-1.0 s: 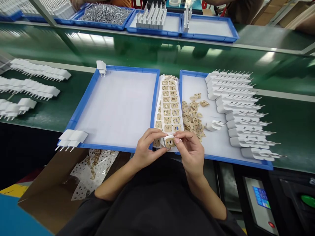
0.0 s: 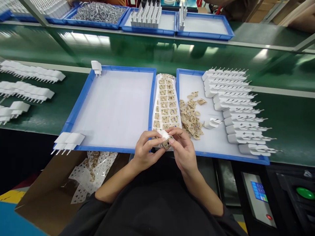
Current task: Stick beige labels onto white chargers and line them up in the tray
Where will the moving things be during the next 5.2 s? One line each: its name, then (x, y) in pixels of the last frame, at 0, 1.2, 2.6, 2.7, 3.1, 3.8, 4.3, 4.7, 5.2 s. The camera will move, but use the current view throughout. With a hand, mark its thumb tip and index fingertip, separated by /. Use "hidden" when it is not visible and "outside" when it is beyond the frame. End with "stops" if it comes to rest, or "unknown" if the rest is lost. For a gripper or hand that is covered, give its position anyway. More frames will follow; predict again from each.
white charger: (165, 138) (98, 135) (85, 139) stops
white charger: (211, 123) (211, 123) (211, 123) (211, 123) (211, 123) (195, 130) (180, 136) (169, 146) (170, 142)
beige label: hidden hidden hidden hidden hidden hidden (194, 155) (172, 162) (172, 155)
left hand: (165, 145)/(165, 141) (105, 134)/(102, 126) (178, 140)/(178, 124) (178, 140)/(177, 125) (178, 140)/(177, 125) (223, 124)/(231, 122) (189, 144)/(179, 130) (172, 155)/(170, 141) (168, 149)/(170, 135)
right hand: (170, 140)/(170, 136) (199, 131)/(199, 128) (184, 135)/(182, 129) (181, 133)/(179, 128) (180, 130)/(179, 132) (205, 151)/(205, 150) (201, 151)/(203, 152) (179, 155)/(180, 157) (179, 148)/(179, 150)

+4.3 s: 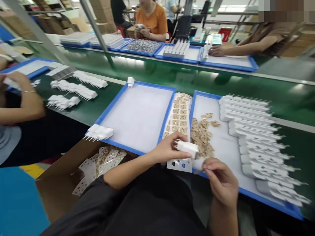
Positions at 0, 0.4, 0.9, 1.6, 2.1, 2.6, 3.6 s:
white charger: (188, 149) (176, 157) (177, 153) (177, 153) (176, 153) (175, 150) (134, 136)
beige label: (199, 172) (176, 169) (178, 164) (179, 154) (176, 154) (176, 156) hidden
left hand: (195, 157)/(188, 143) (177, 165)/(178, 151) (174, 158)/(178, 145) (176, 158)/(178, 146) (174, 158)/(177, 147) (174, 157)/(175, 153) (136, 136)/(136, 130)
right hand: (207, 169)/(208, 171) (184, 165)/(184, 167) (185, 159)/(185, 160) (187, 151)/(187, 152) (181, 151)/(183, 150) (180, 150)/(180, 148) (204, 147)/(207, 145)

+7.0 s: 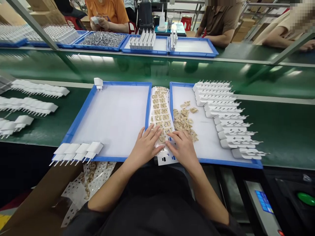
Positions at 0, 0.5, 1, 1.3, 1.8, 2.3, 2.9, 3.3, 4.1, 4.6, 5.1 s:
white charger: hidden hidden hidden hidden hidden (198, 145) (164, 149) (161, 149) (159, 148) (159, 149) (156, 151)
beige label: hidden hidden (180, 146) (192, 147) (191, 158) (199, 165) (169, 156) (163, 150) (160, 149) (160, 153) (157, 152)
left hand: (163, 145)/(164, 131) (171, 146)/(170, 133) (170, 149)/(169, 133) (195, 144)/(198, 134) (235, 142)/(237, 145) (199, 151)/(199, 137) (161, 152)/(162, 144) (159, 152)/(161, 143) (158, 151)/(157, 145) (159, 150)/(157, 148) (157, 153)/(154, 147)
right hand: (169, 141)/(168, 135) (173, 139)/(171, 136) (184, 142)/(183, 143) (197, 146)/(196, 145) (198, 158)/(196, 159) (207, 159)/(204, 158) (174, 150)/(175, 151) (169, 145)/(170, 145) (167, 145)/(170, 140) (162, 148)/(162, 145) (162, 147)/(160, 143)

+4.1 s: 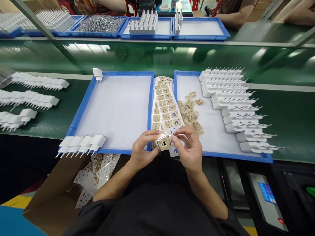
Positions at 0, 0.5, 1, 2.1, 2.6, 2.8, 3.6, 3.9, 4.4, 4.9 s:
white charger: (163, 142) (163, 143) (160, 144) (108, 140) (106, 143) stops
left hand: (161, 145)/(161, 138) (162, 144)/(161, 142) (160, 146)/(158, 141) (109, 142)/(105, 134) (151, 137)/(152, 130) (175, 130)/(177, 119) (176, 131)/(175, 120) (176, 132)/(175, 120) (236, 134)/(244, 121) (231, 137)/(221, 120)
right hand: (172, 138)/(174, 134) (166, 142)/(166, 139) (166, 141)/(164, 137) (202, 128)/(200, 127) (180, 133)/(179, 128) (178, 132)/(177, 122) (179, 122)/(177, 124) (198, 130)/(197, 130) (212, 156)/(209, 154) (225, 151)/(222, 151)

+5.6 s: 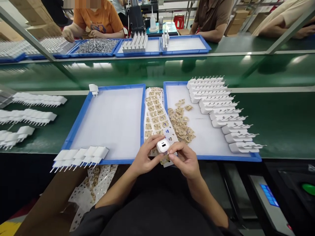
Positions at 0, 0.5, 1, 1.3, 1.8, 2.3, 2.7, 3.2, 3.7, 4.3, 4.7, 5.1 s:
white charger: (163, 146) (160, 145) (159, 145) (159, 145) (160, 144) (158, 143) (158, 144) (158, 144) (156, 142) (154, 142) (111, 148) (109, 151)
beige label: (166, 159) (163, 145) (161, 145) (161, 145) (160, 145) (160, 144) (159, 145) (158, 145) (158, 148) hidden hidden hidden
left hand: (164, 154)/(166, 137) (163, 151)/(159, 139) (163, 150)/(160, 139) (163, 150)/(160, 139) (163, 151)/(160, 138) (162, 151)/(160, 137) (162, 151)/(160, 138) (161, 150)/(157, 140) (160, 150)/(156, 144) (157, 148)/(154, 137) (117, 147)/(114, 140) (113, 148)/(110, 142)
right hand: (170, 153)/(170, 154) (169, 141)/(170, 141) (167, 141)/(168, 142) (165, 142)/(167, 141) (167, 144)/(167, 144) (164, 140)/(166, 141) (163, 141)/(166, 141) (164, 140)/(167, 136) (160, 142)/(161, 141) (170, 145)/(168, 145) (188, 132)/(187, 130) (188, 133)/(187, 131)

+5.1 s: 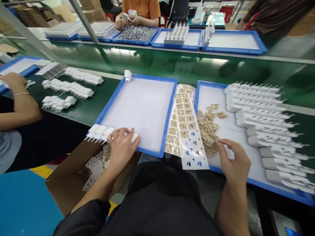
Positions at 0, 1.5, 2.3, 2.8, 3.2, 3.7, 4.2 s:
white charger: hidden hidden hidden (205, 150) (185, 147) (182, 146) (182, 146)
beige label: hidden (212, 144) (225, 158) (215, 175) (188, 171) (185, 148) (184, 146)
left hand: (137, 136)/(135, 130) (189, 144)/(189, 130) (248, 126)/(257, 123) (207, 157)/(201, 142) (187, 156)/(186, 140) (184, 153)/(185, 139) (184, 153)/(186, 140)
right hand: (220, 144)/(218, 141) (220, 145)/(217, 145) (232, 159)/(230, 159) (223, 169)/(223, 170) (195, 165)/(196, 167) (193, 144)/(193, 145) (189, 143)/(191, 144)

